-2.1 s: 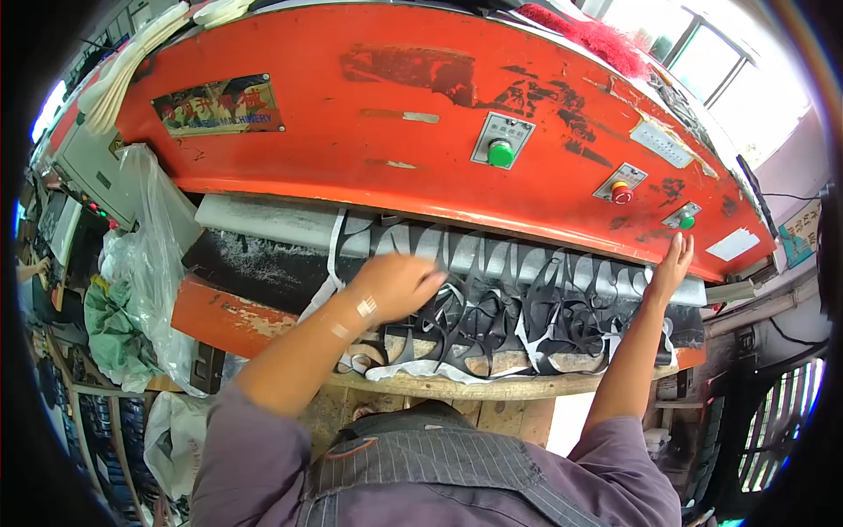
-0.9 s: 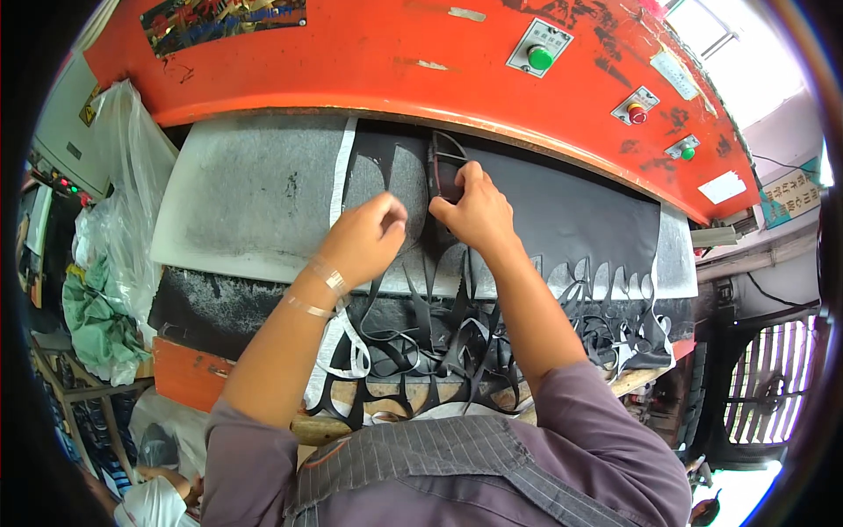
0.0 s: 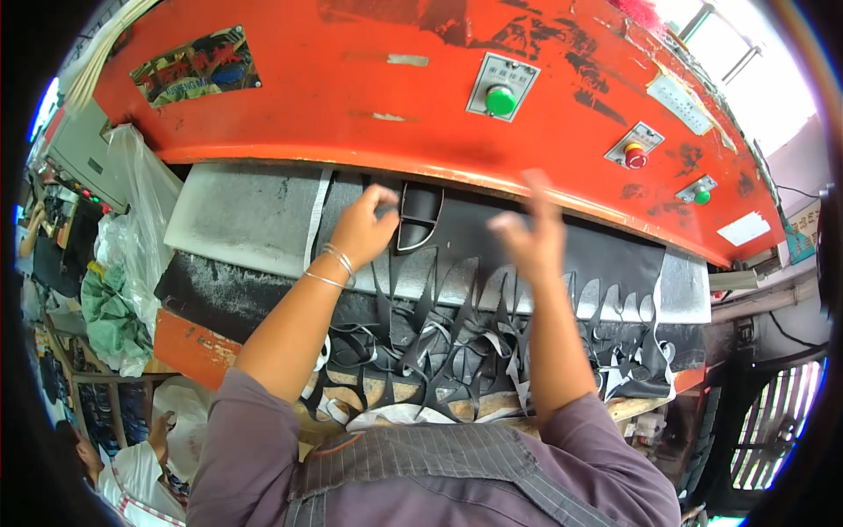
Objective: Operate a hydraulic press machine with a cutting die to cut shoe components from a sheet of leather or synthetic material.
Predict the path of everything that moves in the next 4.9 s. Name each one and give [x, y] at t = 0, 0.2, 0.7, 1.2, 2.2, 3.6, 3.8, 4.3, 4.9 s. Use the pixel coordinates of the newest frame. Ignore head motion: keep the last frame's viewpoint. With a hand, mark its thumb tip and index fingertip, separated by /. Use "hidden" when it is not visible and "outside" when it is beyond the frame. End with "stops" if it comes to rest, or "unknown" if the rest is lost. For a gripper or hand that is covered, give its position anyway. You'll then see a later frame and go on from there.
curved metal cutting die: [419, 215] hidden hidden hidden [445, 167] [465, 244] [465, 244] [465, 244] [438, 207]
black leather sheet: [487, 279] [487, 279] [487, 279] [493, 288] [503, 341] [503, 341] [503, 341] [481, 296] [475, 283]
sliding press table with grey cutting board: [428, 263] [428, 263] [428, 263] [453, 239] [440, 267] [440, 267] [440, 267] [458, 255] [449, 275]
left hand: [392, 215]/[390, 201] [501, 145]/[490, 150] [463, 360]/[449, 360] [473, 367]/[462, 365] [391, 318]/[394, 293] [520, 134]/[495, 141] [459, 250]/[433, 258] [406, 370]/[400, 370] [403, 296]/[400, 277]
right hand: [487, 223]/[528, 175] [725, 198]/[729, 196] [562, 313]/[564, 297] [485, 386]/[493, 368] [431, 170]/[464, 156] [710, 186]/[725, 200] [621, 248]/[645, 224] [423, 394]/[426, 370] [406, 265]/[420, 241]

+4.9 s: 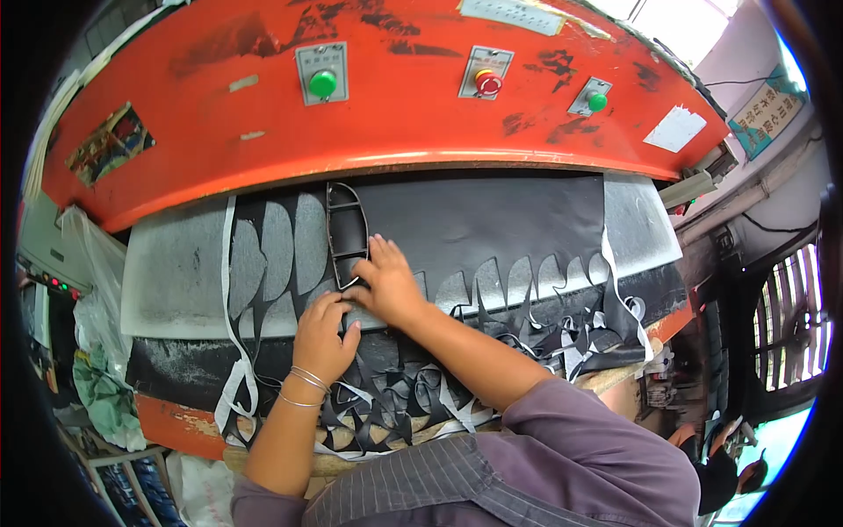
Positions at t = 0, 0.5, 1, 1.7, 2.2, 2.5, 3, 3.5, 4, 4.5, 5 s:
curved metal cutting die: [348, 235] [407, 218] [404, 226] [391, 235] [391, 235] [391, 235] [421, 185] [441, 229] [402, 238] [406, 277] [441, 218]
stack of cut leather pieces: hidden hidden hidden hidden hidden hidden hidden hidden hidden [389, 289] [386, 251]
black leather sheet: [421, 277] [421, 277] [421, 277] [421, 277] [424, 297] [427, 280] [430, 286] stops
left hand: [354, 326]/[345, 308] [386, 259]/[383, 240] [380, 265]/[379, 247] [373, 294]/[355, 309] [387, 395]/[383, 396] [385, 402]/[371, 406] [400, 308]/[399, 287] [419, 266]/[419, 246] [383, 254]/[372, 233] [413, 298]/[385, 259] [408, 265]/[400, 247]
right hand: [350, 293]/[356, 266] [423, 276]/[433, 254] [422, 290]/[424, 262] [528, 240]/[539, 213] [413, 409]/[413, 393] [382, 373]/[385, 338] [419, 214]/[437, 188] [450, 299]/[460, 242] [411, 277]/[422, 244] [440, 324]/[443, 303] [439, 254]/[465, 233]

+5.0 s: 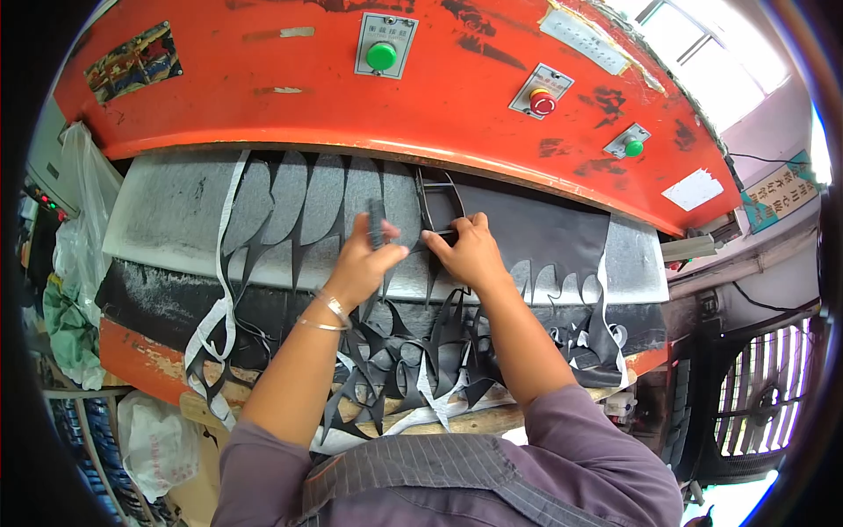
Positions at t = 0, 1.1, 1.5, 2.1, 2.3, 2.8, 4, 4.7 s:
curved metal cutting die: [440, 204] [481, 245] [481, 245] [481, 245] [481, 245] [474, 170] [447, 220] hidden
stack of cut leather pieces: [377, 227] [285, 200] [381, 343] [384, 390] [360, 362] [385, 319] [334, 273] [417, 391]
black leather sheet: [419, 274] [419, 274] [419, 274] [404, 278] [405, 254] [399, 268] stops
sliding press table with grey cutting board: [389, 270] [389, 270] [389, 270] [399, 262] [407, 259] [414, 268] stops
left hand: [397, 244]/[391, 226] [331, 180]/[293, 164] [388, 360]/[370, 331] [388, 404]/[365, 383] [377, 385]/[354, 358] [386, 334]/[380, 280] [368, 284]/[362, 261] [410, 398]/[401, 368]
right hand: [426, 242]/[455, 228] [653, 191]/[678, 176] [454, 355]/[463, 315] [410, 398]/[410, 384] [390, 307]/[395, 282] [447, 192]/[463, 176] [465, 248]/[487, 196] [439, 396]/[439, 364]

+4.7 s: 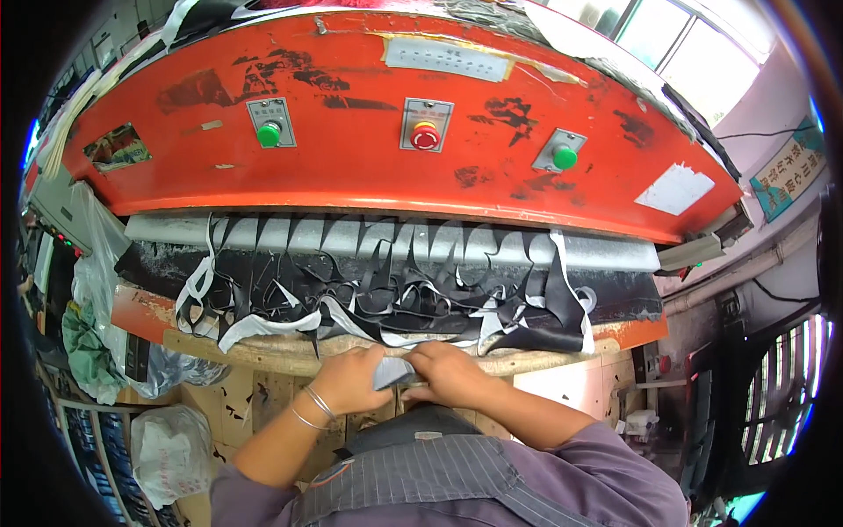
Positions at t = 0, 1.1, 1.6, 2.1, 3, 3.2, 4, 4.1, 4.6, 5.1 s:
curved metal cutting die: hidden [439, 190] [441, 203] [441, 184] [441, 184] [441, 184] [462, 200] [459, 206] [453, 215] [458, 226]
stack of cut leather pieces: [391, 373] [381, 260] [411, 237] [288, 162] [388, 345] [373, 349] [416, 292] [405, 273] [420, 236] [367, 215]
black leather sheet: [389, 281] [389, 281] [389, 281] [389, 281] [386, 262] [380, 254] [381, 270] stops
sliding press table with grey cutting board: [391, 266] [391, 266] [391, 266] [391, 266] [401, 251] [402, 249] [402, 268] stops
left hand: [384, 380]/[377, 350] [384, 282]/[379, 252] [418, 257]/[415, 227] [308, 149]/[298, 150] [387, 361]/[371, 338] [369, 371]/[355, 346] [417, 309]/[418, 274] [417, 291]/[414, 262] [431, 257]/[430, 231] [386, 214]/[392, 208]
right hand: [413, 381]/[414, 349] [424, 218]/[444, 203] [445, 270]/[450, 232] [495, 175]/[522, 153] [398, 363]/[400, 340] [394, 368]/[398, 355] [452, 228]/[472, 213] [453, 240]/[473, 220] [456, 273]/[461, 233] [468, 253]/[486, 202]

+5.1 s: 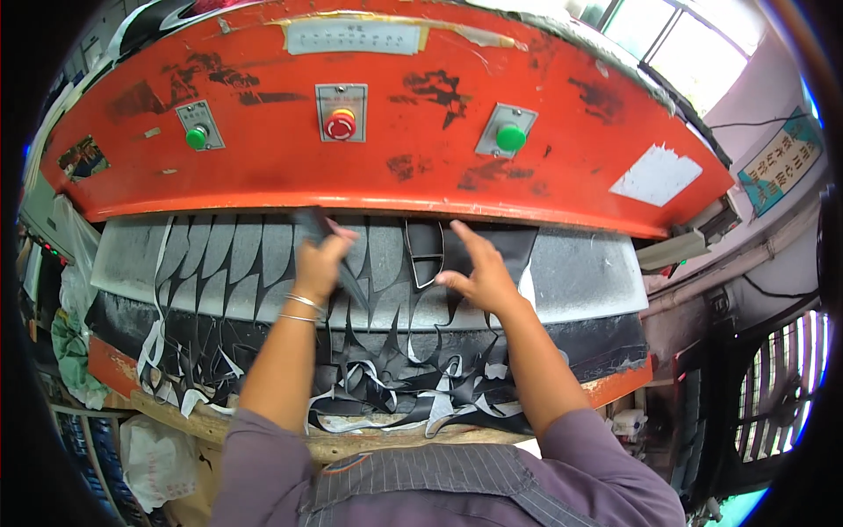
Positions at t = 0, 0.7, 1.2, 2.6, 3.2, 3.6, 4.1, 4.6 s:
curved metal cutting die: [425, 250] [425, 250] [425, 250] [425, 250] [457, 241] [460, 245] [468, 237] [468, 237]
stack of cut leather pieces: [324, 241] [363, 385] [356, 381] [382, 320] [405, 323] [414, 332] [277, 277] [168, 162]
black leather sheet: [342, 303] [342, 303] [334, 273] [359, 300] stops
sliding press table with grey cutting board: [369, 300] [369, 300] [385, 266] [381, 302] stops
left hand: [345, 240]/[352, 233] [364, 401]/[356, 370] [360, 400]/[344, 374] [383, 336]/[373, 302] [412, 339]/[400, 293] [419, 349]/[406, 313] [289, 262]/[293, 257] [174, 166]/[165, 156]
right hand: [438, 280]/[457, 222] [414, 412]/[416, 381] [393, 372]/[392, 358] [409, 225]/[437, 212] [445, 277]/[462, 237] [473, 319]/[475, 274] [485, 307]/[497, 257] [487, 163]/[513, 159]

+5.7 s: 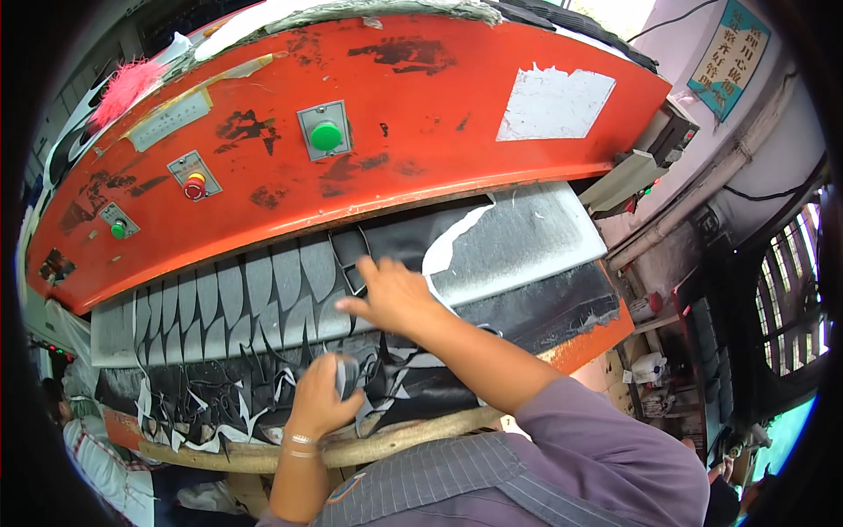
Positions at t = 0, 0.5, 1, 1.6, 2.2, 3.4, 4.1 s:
curved metal cutting die: [350, 257] [371, 254] [407, 259] [413, 274] hidden [368, 303] [405, 235]
stack of cut leather pieces: [346, 378] [343, 291] [386, 290] [173, 289] [386, 421] [336, 316] [394, 351]
black leather sheet: [283, 329] [307, 346] stops
sliding press table with grey cutting board: [349, 316] [348, 333] stops
left hand: [361, 393]/[347, 361] [366, 308]/[363, 288] [403, 308]/[400, 286] [173, 264]/[173, 267] [392, 437]/[376, 413] [327, 282]/[350, 283] [430, 364]/[407, 335]
right hand: [342, 313]/[366, 280] [382, 287]/[396, 253] [429, 317]/[427, 272] [413, 238]/[429, 185] [457, 427]/[450, 396] [383, 330]/[373, 288] [442, 235]/[409, 208]

